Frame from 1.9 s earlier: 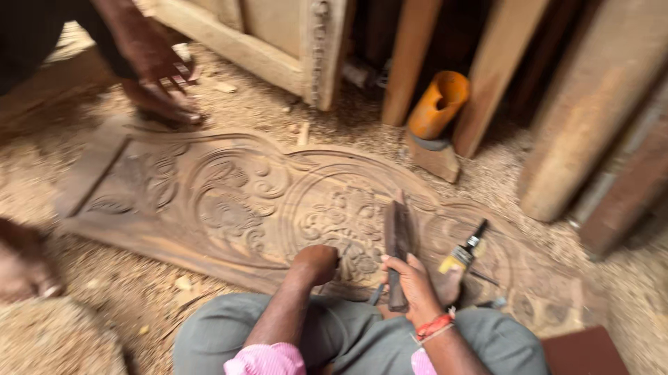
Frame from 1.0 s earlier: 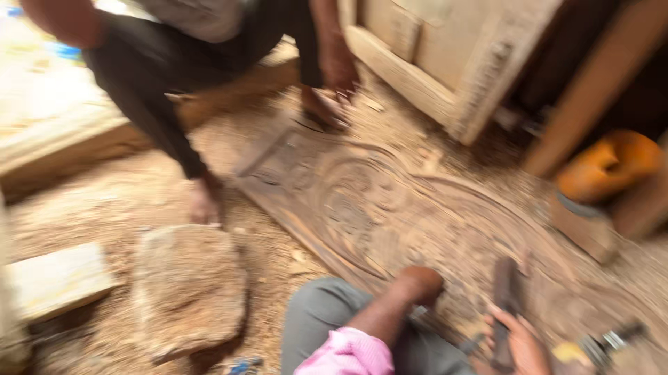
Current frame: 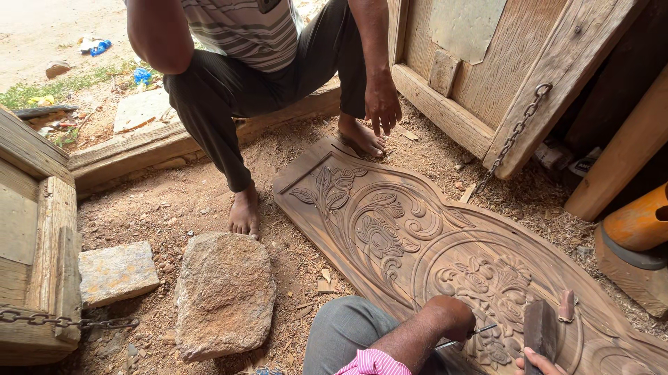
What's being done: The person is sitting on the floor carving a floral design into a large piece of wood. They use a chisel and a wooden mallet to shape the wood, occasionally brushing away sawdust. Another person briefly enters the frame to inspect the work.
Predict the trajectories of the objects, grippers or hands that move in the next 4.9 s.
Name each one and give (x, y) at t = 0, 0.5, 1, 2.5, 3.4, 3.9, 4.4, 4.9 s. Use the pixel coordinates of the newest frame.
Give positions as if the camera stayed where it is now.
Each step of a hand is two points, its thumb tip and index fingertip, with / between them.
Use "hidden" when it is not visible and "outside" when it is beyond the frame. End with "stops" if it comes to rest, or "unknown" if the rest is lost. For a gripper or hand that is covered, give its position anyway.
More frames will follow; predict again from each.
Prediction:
dark wooden mallet stick: (539, 344) (535, 342) (534, 343) (531, 365) (528, 347) (527, 347) (526, 353) (536, 359)
left hand: (458, 343)/(462, 336) (460, 341)/(464, 332) (456, 344)/(461, 337) (430, 304)/(426, 290) (477, 341)/(476, 332) (472, 339)/(470, 331) (464, 339)/(470, 337) (457, 330)/(458, 329)
right hand: (510, 327)/(498, 339) (513, 330)/(502, 344) (510, 331)/(500, 345) (522, 358)/(516, 362) (514, 340)/(506, 352) (513, 343)/(507, 354) (518, 349)/(514, 353) (526, 354)/(523, 356)

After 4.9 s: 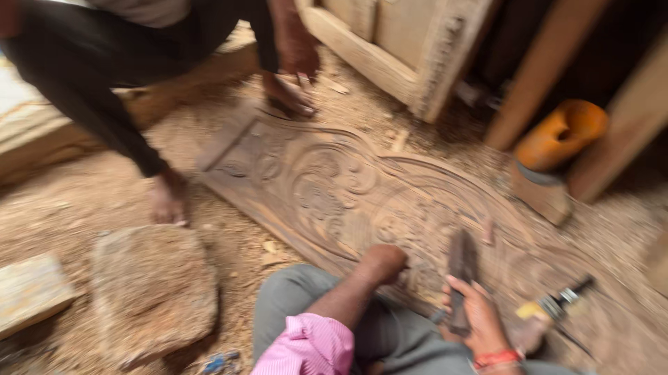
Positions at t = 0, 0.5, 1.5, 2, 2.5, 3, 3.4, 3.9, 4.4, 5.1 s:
dark wooden mallet stick: (461, 281) (459, 281) (458, 283) (453, 278) (454, 280) (456, 279) (453, 280) (446, 276) (447, 272) (444, 262)
thin metal chisel: hidden hidden (390, 279) (390, 279) (390, 279) (390, 279) (390, 279) (390, 279) (401, 272) (391, 247)
left hand: (396, 271)/(396, 269) (399, 285)/(394, 281) (368, 212)/(335, 191) (363, 216)/(333, 201) (357, 210)/(318, 202) (348, 195)/(312, 186) (355, 205)/(315, 195) (363, 219)/(332, 206) (391, 279)/(385, 264) (390, 254)/(385, 254)
right hand: (453, 279)/(451, 281) (453, 278)/(450, 280) (452, 282)/(448, 285) (447, 280)/(445, 282) (446, 280)/(446, 283) (447, 283)/(447, 286) (445, 279)/(444, 283) (436, 277)/(436, 278) (439, 275)/(439, 276) (429, 259)/(426, 259)

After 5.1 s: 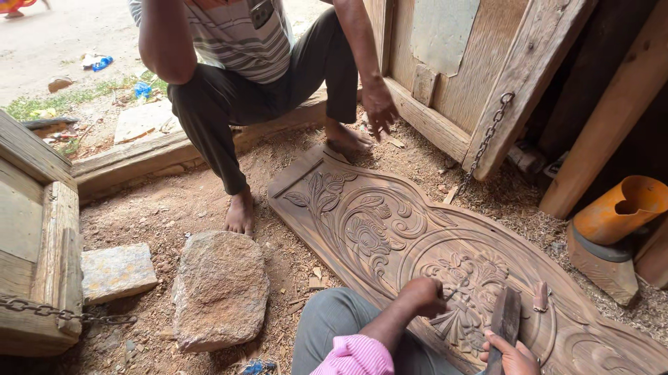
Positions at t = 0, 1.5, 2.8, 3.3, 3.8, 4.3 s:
dark wooden mallet stick: (503, 333) (607, 335) (547, 314) (534, 315) (529, 314) (526, 311)
thin metal chisel: (447, 299) (480, 271) (478, 280) (473, 279) (484, 281) (482, 277)
left hand: (444, 310)/(438, 310) (468, 290)/(472, 283) (470, 307)/(471, 301) (463, 301)/(447, 293) (458, 295)/(453, 285) (466, 299)/(454, 281)
right hand: (486, 326)/(483, 327) (575, 350)/(585, 339) (539, 333)/(539, 329) (506, 335)/(547, 324) (509, 335)/(547, 319) outside

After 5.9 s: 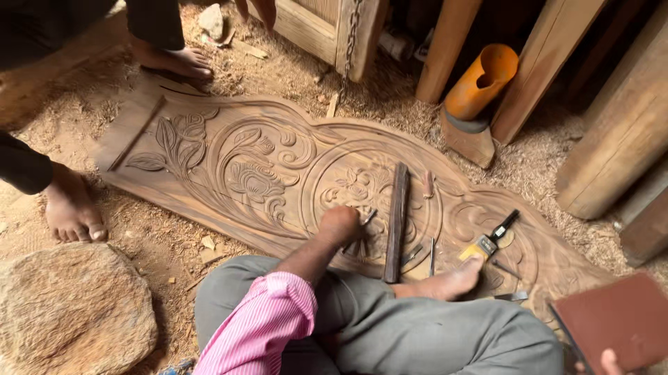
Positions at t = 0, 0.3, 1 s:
brown phone flip case: (616, 325) (456, 189) (394, 198)
left hand: (366, 233)/(354, 228) (392, 204)/(402, 195) (389, 217)/(379, 206)
right hand: (560, 315)/(558, 308) (480, 247)/(470, 235) (404, 207)/(412, 194)

